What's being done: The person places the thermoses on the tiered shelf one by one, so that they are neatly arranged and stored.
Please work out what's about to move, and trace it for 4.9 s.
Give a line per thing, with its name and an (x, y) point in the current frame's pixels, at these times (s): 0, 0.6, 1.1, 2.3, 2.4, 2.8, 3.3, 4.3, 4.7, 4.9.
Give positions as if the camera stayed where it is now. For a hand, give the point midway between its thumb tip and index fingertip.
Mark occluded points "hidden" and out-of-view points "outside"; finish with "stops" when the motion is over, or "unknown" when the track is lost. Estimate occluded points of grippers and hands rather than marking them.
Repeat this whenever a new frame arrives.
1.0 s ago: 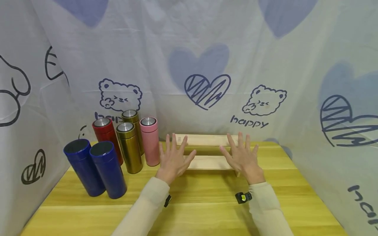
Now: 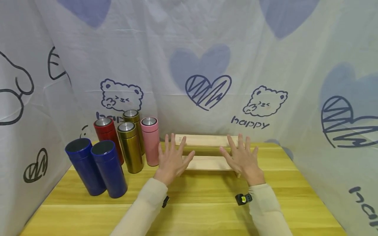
left hand: (189, 143) (181, 149) (173, 161) (146, 181) (143, 182) (130, 183) (112, 182) (112, 173) stops

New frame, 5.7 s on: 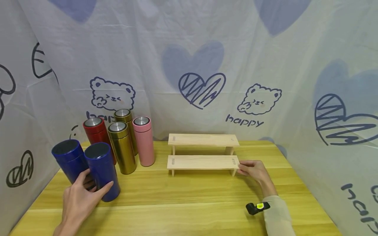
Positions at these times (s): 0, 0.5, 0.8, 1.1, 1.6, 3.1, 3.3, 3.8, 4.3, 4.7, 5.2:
blue thermos: (102, 171) (111, 167) (120, 163) (128, 158) (149, 147) (189, 126) (195, 124) (206, 119) (218, 116) (222, 116) (227, 117)
left hand: (107, 173) (116, 168) (125, 164) (132, 160) (150, 150) (187, 129) (192, 126) (203, 121) (214, 118) (218, 117) (223, 118)

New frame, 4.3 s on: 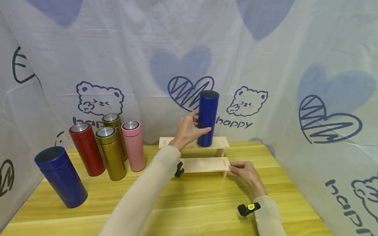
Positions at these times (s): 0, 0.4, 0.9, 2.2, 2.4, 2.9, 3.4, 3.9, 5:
blue thermos: (207, 119) (211, 118) (216, 119) (223, 120) stops
left hand: (204, 120) (208, 119) (213, 120) (218, 120) (218, 120) (210, 121) (201, 124) (186, 130) (160, 148)

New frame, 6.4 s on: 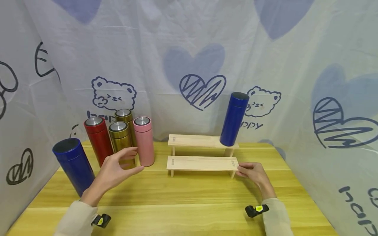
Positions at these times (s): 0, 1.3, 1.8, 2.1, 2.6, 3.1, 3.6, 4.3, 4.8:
left hand: (142, 156) (112, 170) (102, 178) (94, 181) (73, 182) (73, 174) (78, 171) (83, 170) (84, 170)

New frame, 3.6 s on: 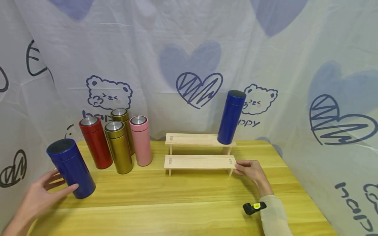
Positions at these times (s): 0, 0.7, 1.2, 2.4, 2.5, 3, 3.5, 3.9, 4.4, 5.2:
blue thermos: (71, 168) (71, 168) (71, 168) (70, 169) (71, 169) (77, 167) (81, 166) (87, 165) (99, 166) (121, 164)
left hand: (73, 172) (79, 171) (80, 171) (79, 172) (79, 172) (85, 172) (90, 170) (95, 170) (105, 170) (124, 167)

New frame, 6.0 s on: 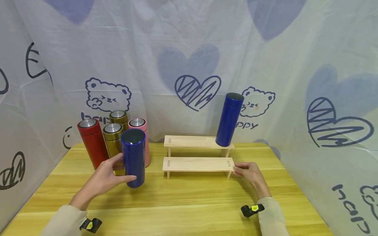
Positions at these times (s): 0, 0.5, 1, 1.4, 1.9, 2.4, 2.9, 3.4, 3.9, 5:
blue thermos: (134, 158) (142, 152) (151, 147) (157, 142) (165, 136) (171, 131) (177, 127) (184, 123) (190, 121) (202, 118)
left hand: (136, 162) (144, 157) (151, 153) (157, 148) (164, 142) (170, 138) (176, 134) (182, 129) (188, 128) (200, 123)

